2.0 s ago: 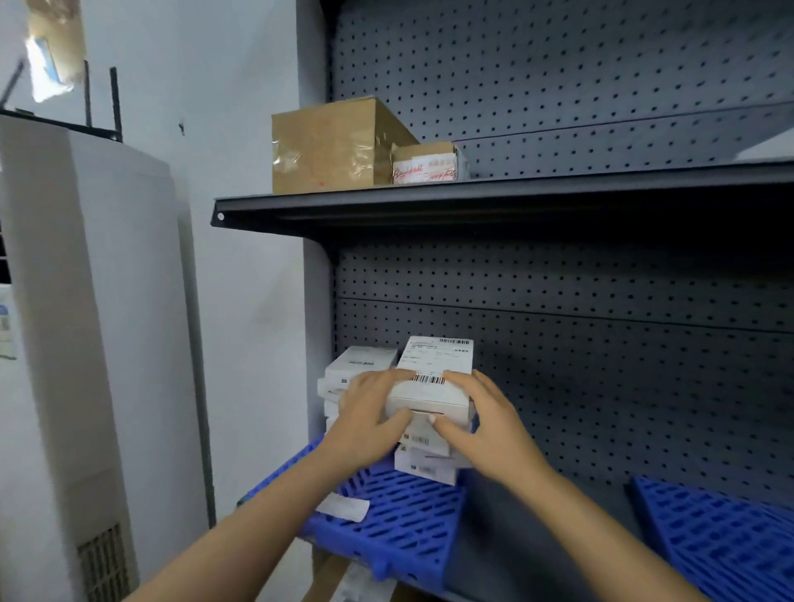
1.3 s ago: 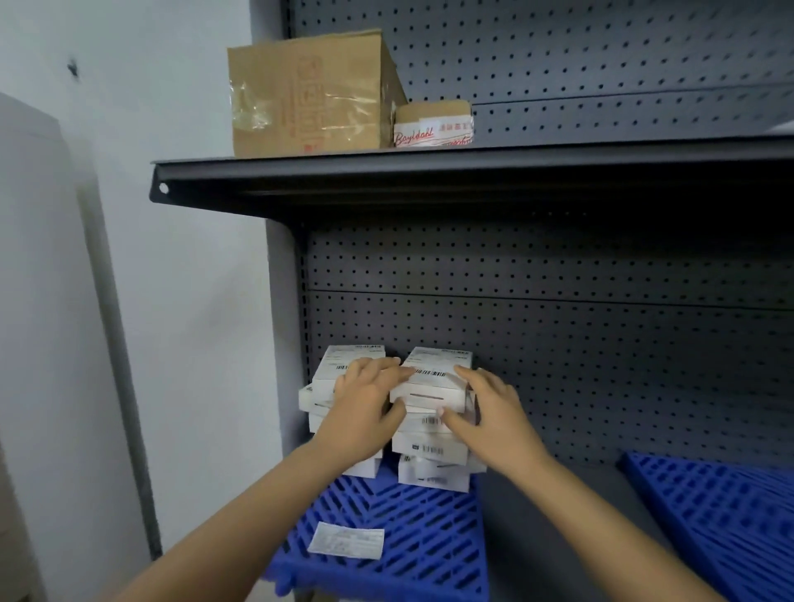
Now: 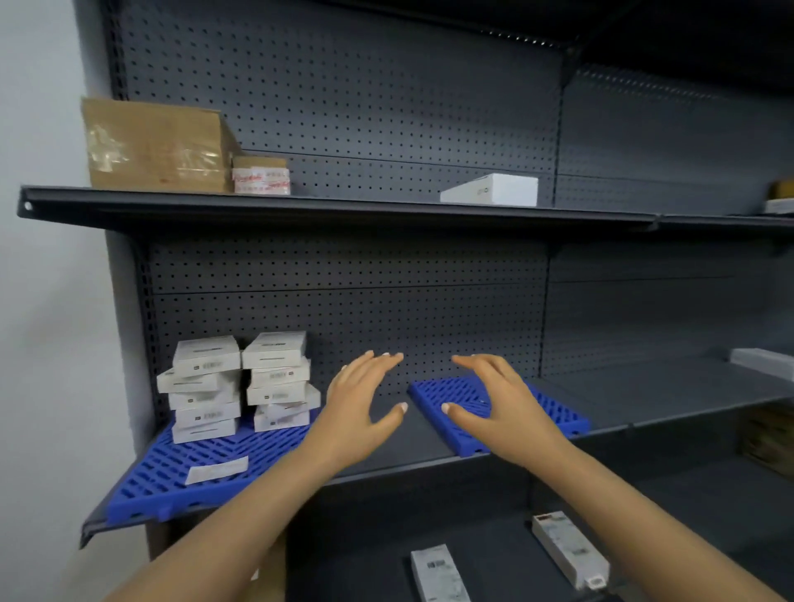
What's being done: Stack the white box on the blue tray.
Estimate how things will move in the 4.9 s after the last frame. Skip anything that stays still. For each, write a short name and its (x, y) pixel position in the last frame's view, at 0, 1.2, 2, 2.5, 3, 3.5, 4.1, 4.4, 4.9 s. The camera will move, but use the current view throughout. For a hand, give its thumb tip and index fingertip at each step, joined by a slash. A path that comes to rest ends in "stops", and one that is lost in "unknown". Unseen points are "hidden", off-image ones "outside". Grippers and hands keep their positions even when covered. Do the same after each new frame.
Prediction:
thick white box with barcode label: (490, 190) (474, 198) (527, 194) (542, 299) (478, 362) (457, 380) (463, 383) stops
left hand: (404, 400)/(402, 351) (482, 180)/(478, 147) (508, 228)/(509, 189) (510, 355)/(506, 317) (454, 375)/(448, 344) (426, 378)/(423, 355) (475, 366)/(473, 341) (562, 383)/(555, 353) (637, 432)/(627, 397)
right hand: (444, 402)/(451, 352) (486, 188)/(502, 159) (523, 235)/(554, 190) (543, 350)/(570, 296) (481, 390)/(492, 350) (452, 396)/(469, 371) (503, 378)/(510, 343) (594, 393)/(594, 352) (667, 450)/(651, 399)

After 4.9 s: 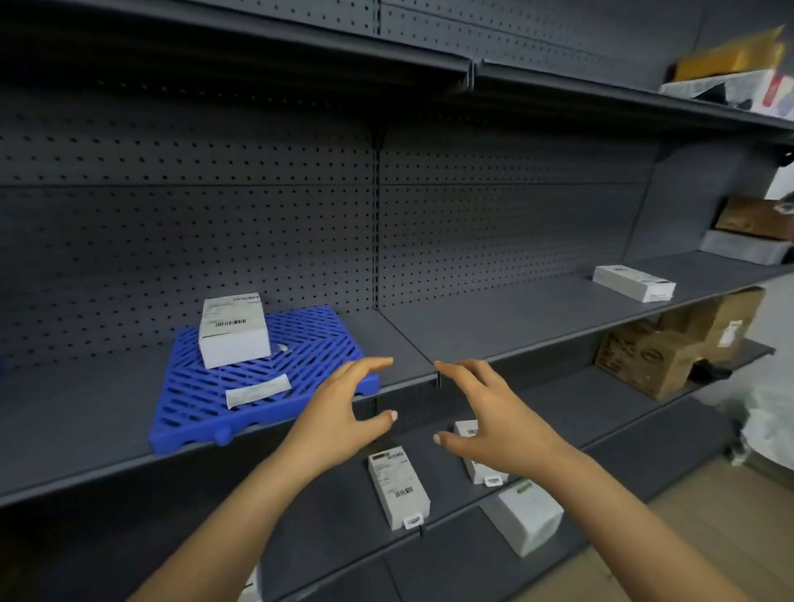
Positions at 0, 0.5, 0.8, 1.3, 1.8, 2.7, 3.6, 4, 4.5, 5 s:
white box with two barcodes: (251, 586) (251, 586) (251, 586) (251, 586) (228, 555) (224, 569) (276, 509) (255, 375) (228, 295) (222, 300)
left hand: (397, 408)/(395, 356) (259, 504)/(263, 435) (109, 591)/(119, 509) outside outside outside (190, 541)/(187, 495) (151, 442)/(144, 406) (121, 340)/(121, 315) (147, 328)/(150, 306)
right hand: (432, 431)/(434, 356) (317, 502)/(313, 417) (172, 590)/(175, 483) outside/(172, 573) outside/(223, 555) outside/(223, 558) outside/(284, 480) (231, 435)/(264, 343) (194, 318)/(238, 282) (198, 306)/(239, 275)

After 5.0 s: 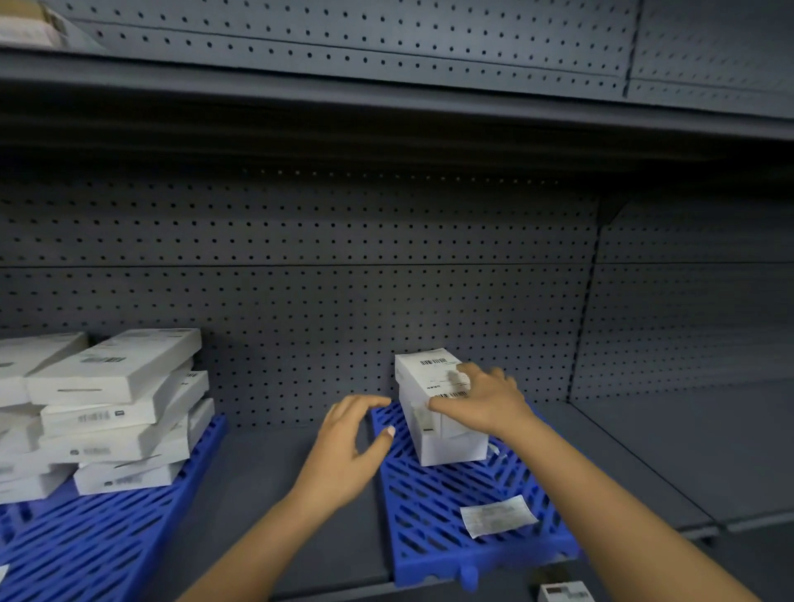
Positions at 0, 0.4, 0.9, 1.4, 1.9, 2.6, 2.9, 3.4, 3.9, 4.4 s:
white box with hang tab and red mark: (566, 593) (566, 593) (566, 593) (566, 593) (566, 593) outside outside outside outside outside
left hand: (394, 425)/(394, 399) (476, 480)/(478, 446) outside outside outside outside outside outside outside outside
right hand: (429, 399)/(457, 362) (513, 461)/(531, 391) outside/(783, 576) outside outside outside outside outside outside outside

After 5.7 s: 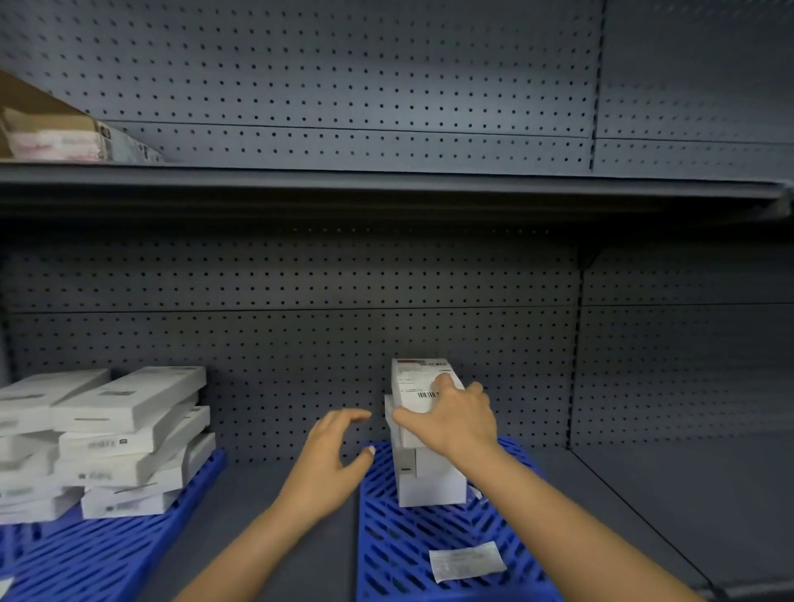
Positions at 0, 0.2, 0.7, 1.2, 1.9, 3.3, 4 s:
left hand: (375, 443)/(373, 410) (374, 449)/(373, 414) (406, 502)/(404, 455) outside outside outside outside
right hand: (395, 410)/(435, 381) (380, 402)/(438, 378) (475, 458)/(486, 415) outside outside outside outside

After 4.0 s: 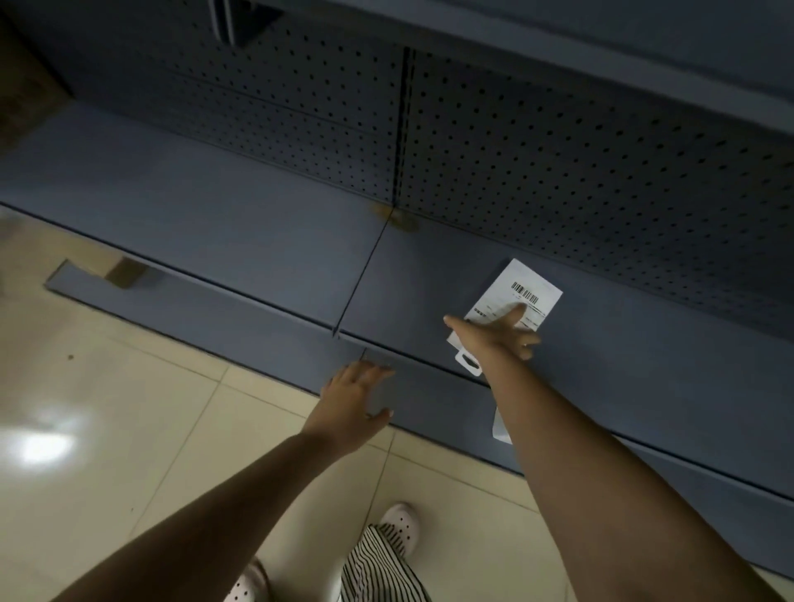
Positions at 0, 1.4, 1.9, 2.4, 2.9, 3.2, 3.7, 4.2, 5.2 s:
white box with hang tab and red mark: (506, 313) hidden hidden outside outside outside stops

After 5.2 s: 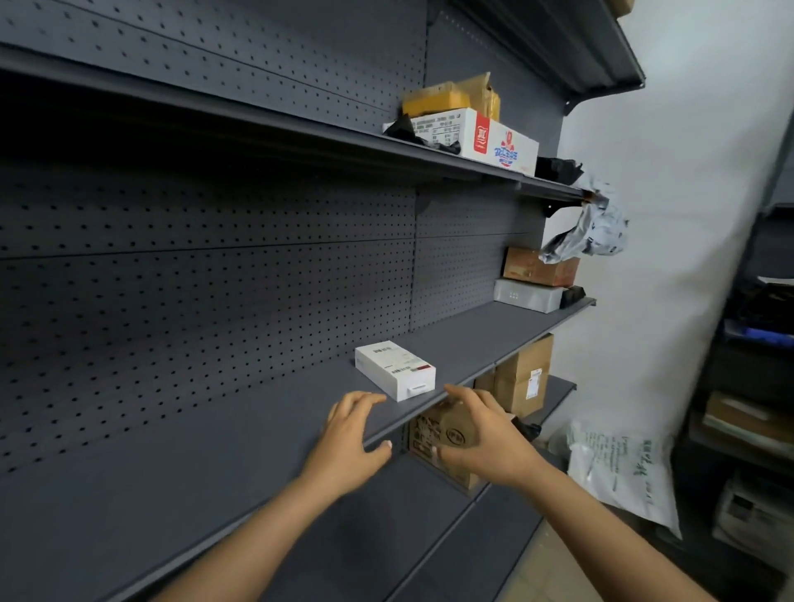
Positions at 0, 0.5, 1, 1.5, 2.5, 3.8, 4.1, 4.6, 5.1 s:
white box with hang tab and red mark: (395, 370) (395, 370) (392, 370) (368, 337) outside hidden outside hidden hidden
left hand: (390, 436)/(386, 393) (399, 395)/(388, 361) (412, 390)/(382, 354) (397, 370)/(375, 332) unknown
right hand: (432, 444)/(445, 379) (421, 391)/(426, 353) (409, 382)/(403, 349) (393, 365)/(386, 323) outside unknown

